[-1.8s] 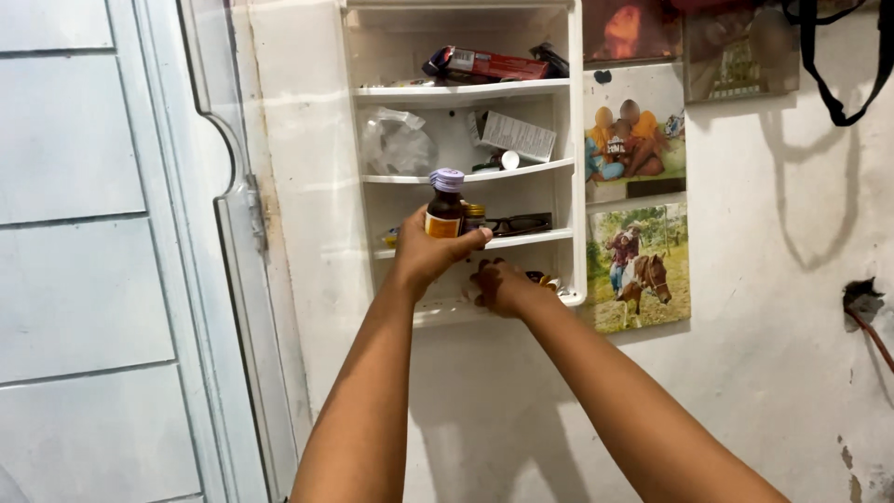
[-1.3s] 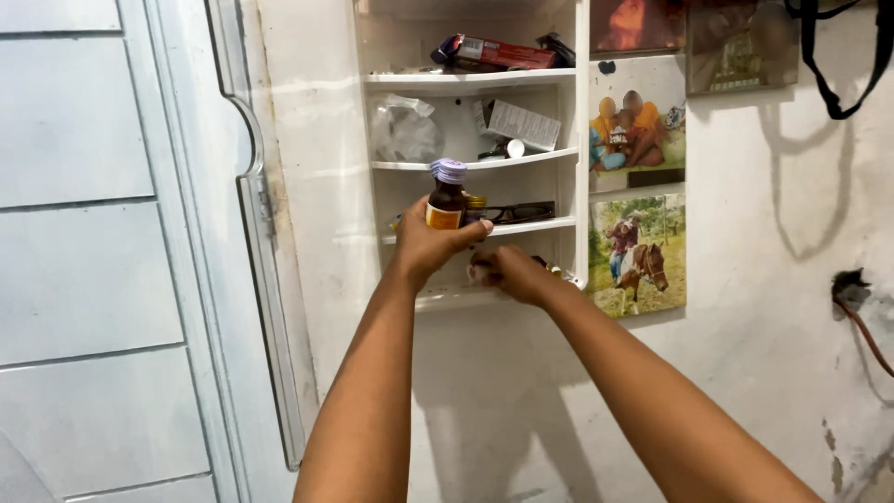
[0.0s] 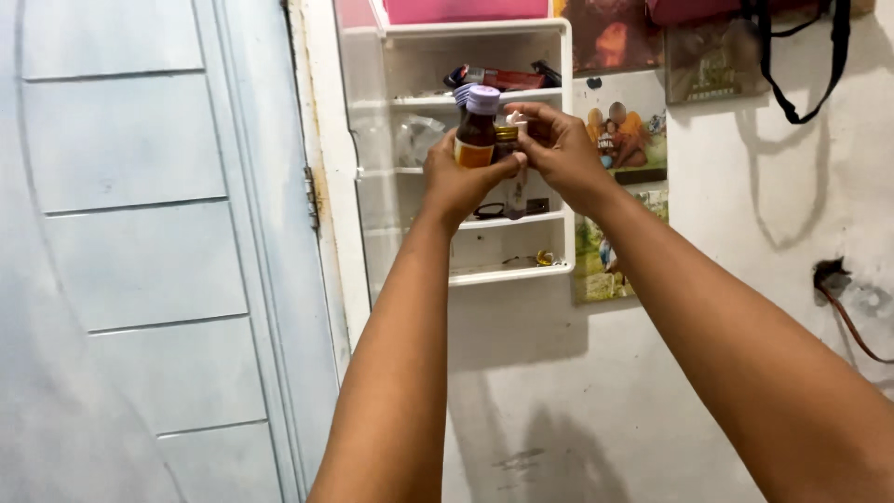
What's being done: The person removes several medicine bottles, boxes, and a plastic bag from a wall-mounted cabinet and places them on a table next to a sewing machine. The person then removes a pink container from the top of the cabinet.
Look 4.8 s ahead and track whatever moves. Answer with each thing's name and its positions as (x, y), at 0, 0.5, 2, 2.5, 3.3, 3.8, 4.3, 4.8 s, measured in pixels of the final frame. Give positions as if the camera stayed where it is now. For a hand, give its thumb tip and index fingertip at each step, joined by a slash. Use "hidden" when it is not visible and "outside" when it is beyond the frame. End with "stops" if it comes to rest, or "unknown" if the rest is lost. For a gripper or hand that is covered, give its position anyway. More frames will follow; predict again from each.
bunch of brown medicine bottles with purple caps: (476, 131) outside outside outside outside outside outside outside
small pale pink bottle: (515, 170) (554, 63) outside outside outside outside outside outside
left hand: (520, 160)/(493, 135) (578, 1)/outside outside outside outside outside outside outside
right hand: (515, 136)/(504, 113) (565, 2)/outside outside outside outside outside outside outside

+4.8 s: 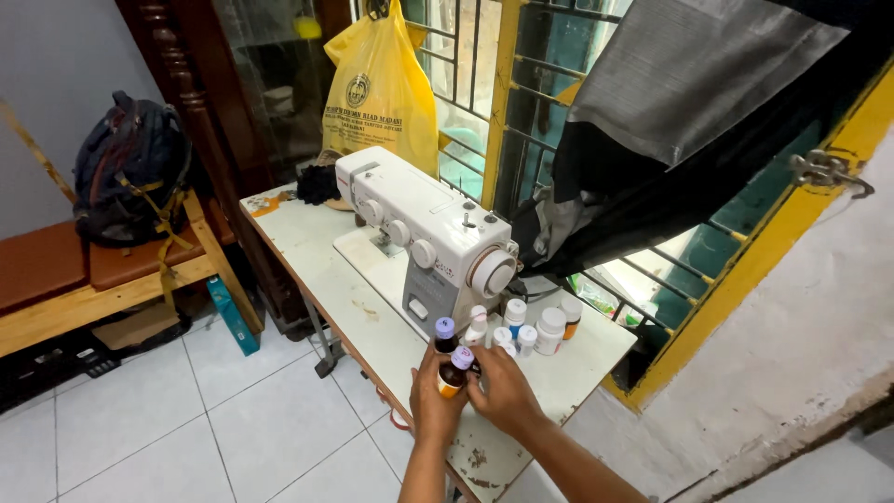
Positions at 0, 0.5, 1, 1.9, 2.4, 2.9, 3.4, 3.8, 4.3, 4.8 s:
left hand: (471, 382)/(455, 361) (469, 380)/(440, 350) (472, 390)/(413, 344) unknown

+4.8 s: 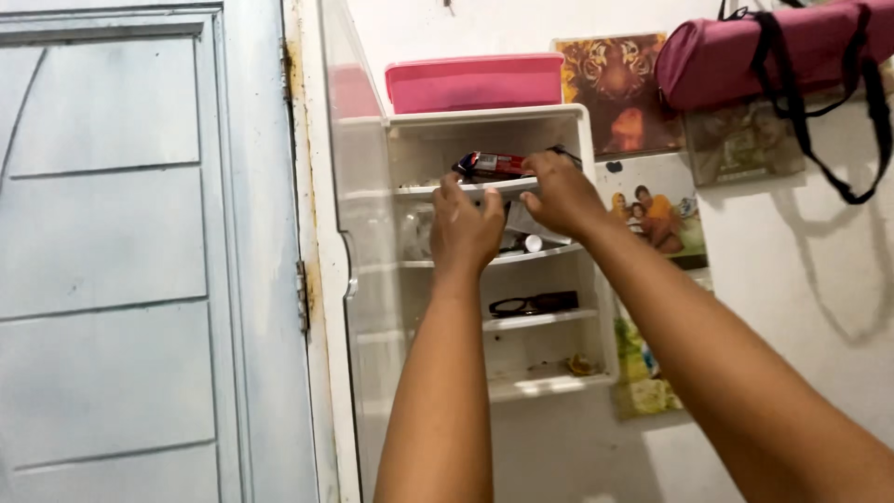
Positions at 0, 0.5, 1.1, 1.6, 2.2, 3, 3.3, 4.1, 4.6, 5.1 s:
dark blue and red box: (496, 165) (496, 167) (471, 158) (467, 168) (469, 161) (464, 220) (460, 226) (464, 221) (463, 234) (476, 246)
white and pink spray bottle: hidden hidden hidden hidden hidden hidden (430, 189) (481, 198) (475, 221) (484, 228)
left hand: (492, 190)/(452, 175) (485, 195)/(465, 169) (490, 133)/(432, 156) (447, 148)/(451, 164) (447, 138)/(450, 152) (436, 183)/(439, 201) (439, 193)/(440, 207) (444, 192)/(458, 203) (483, 204)/(474, 218) (490, 216)/(477, 228)
right hand: (525, 196)/(527, 167) (504, 168)/(503, 161) (506, 160)/(486, 146) (575, 171)/(553, 171) (567, 170)/(565, 174) (448, 181)/(449, 162) (436, 182)/(443, 178) (494, 222)/(496, 193) (497, 246)/(488, 215) (541, 228)/(543, 200)

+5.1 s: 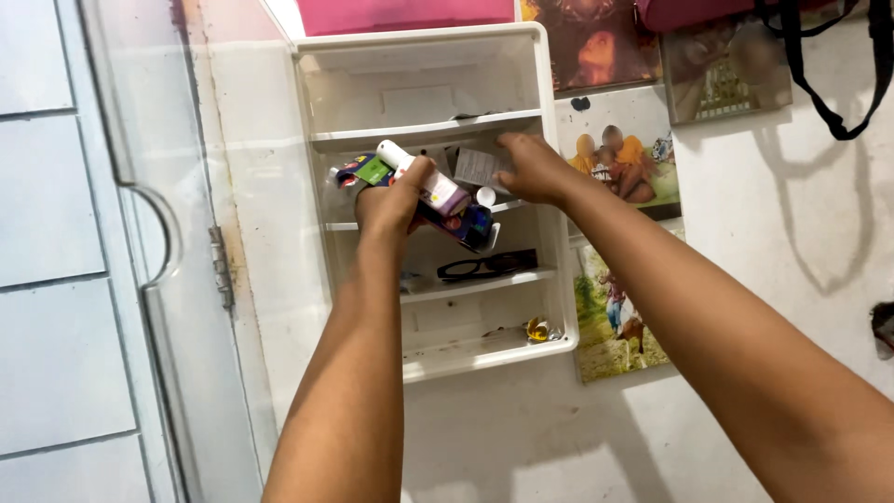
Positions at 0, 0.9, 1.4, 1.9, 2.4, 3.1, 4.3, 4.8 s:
dark blue and red box: (416, 201) (426, 204) (444, 204) (434, 209) (407, 248) (391, 255) (429, 214) (429, 66)
white and pink spray bottle: (425, 179) (430, 185) (449, 190) (435, 194) (408, 229) (395, 240) (449, 206) (455, 13)
grey-white medicine box: (483, 168) (477, 162) (488, 179) (489, 195) (455, 240) (439, 255) hidden hidden
small purple bottle with white cap: (485, 197) hidden hidden hidden (470, 199) (462, 196) (482, 182) (276, 215)
small round black tin: (453, 204) (453, 204) (453, 204) (453, 204) (453, 204) (454, 201) (511, 179) (347, 44)
left hand: (429, 164)/(417, 180) (433, 168)/(425, 182) (445, 174)/(446, 180) (421, 171)/(432, 177) (405, 208)/(415, 211) (395, 218)/(402, 221) (454, 184)/(445, 184) outside
right hand: (498, 178)/(501, 146) (487, 192)/(495, 150) (483, 199)/(487, 155) (468, 216)/(450, 170) (469, 197)/(467, 173) (447, 219)/(442, 205) (492, 167)/(474, 170) outside

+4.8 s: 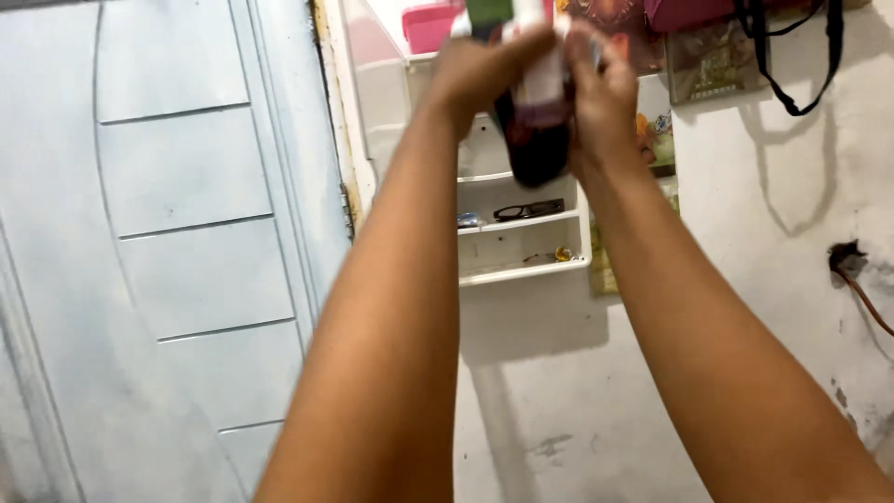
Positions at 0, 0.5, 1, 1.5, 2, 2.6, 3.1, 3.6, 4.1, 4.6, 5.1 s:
dark blue and red box: (524, 91) (282, 44) outside outside outside outside outside outside outside outside outside
white and pink spray bottle: (538, 67) outside outside outside outside outside outside outside outside outside outside
small purple bottle with white cap: (417, 167) (267, 194) (67, 228) outside outside outside outside outside outside stops
small round black tin: (495, 88) outside (95, 235) outside outside hidden hidden hidden hidden hidden hidden
left hand: (542, 36)/(526, 52) outside outside outside outside outside outside outside outside outside outside
right hand: (581, 35)/(568, 23) outside (135, 208)/(76, 216) outside outside outside outside outside outside outside outside

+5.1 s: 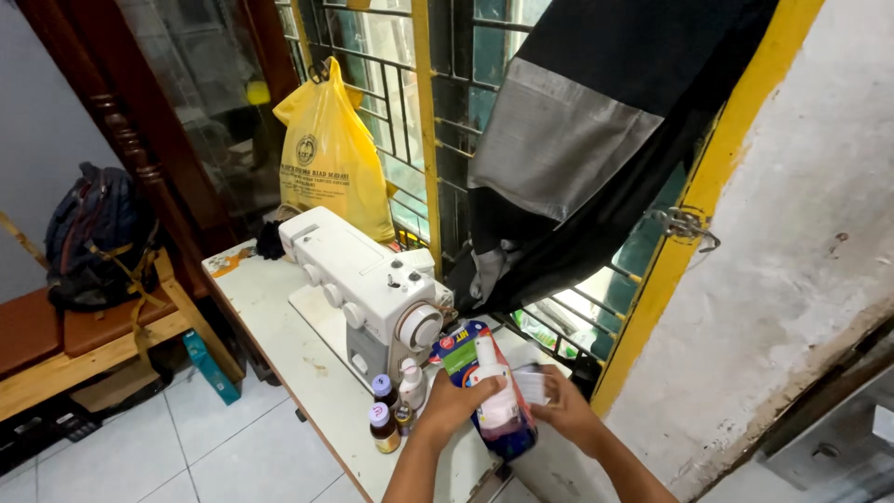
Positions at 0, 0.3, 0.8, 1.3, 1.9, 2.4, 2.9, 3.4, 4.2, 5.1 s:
dark blue and red box: (485, 391) (485, 370) (488, 341) (501, 349) (477, 352) (447, 340) (312, 340) (332, 391) (322, 390) hidden
white and pink spray bottle: (493, 388) (498, 372) (503, 345) (540, 339) (526, 372) (526, 372) (526, 372) (526, 372) (526, 372) hidden
grey-white medicine box: (529, 387) (558, 358) (535, 336) (534, 333) (534, 333) (534, 333) (534, 333) (534, 333) (534, 333) hidden
left hand: (500, 383)/(493, 363) (504, 365)/(494, 347) (512, 338)/(492, 323) (505, 328)/(502, 339) (474, 329)/(471, 337) (436, 317)/(436, 326) (319, 351)/(295, 350) (341, 405)/(321, 391) (345, 295)/(360, 293) unknown
right hand: (527, 406)/(533, 368) (542, 380)/(564, 359) (547, 343)/(559, 318) (532, 371)/(545, 331) (542, 389)/(555, 358) (466, 368)/(473, 336) (337, 356)/(348, 338) (339, 409)/(346, 397) (388, 281)/(383, 290) unknown

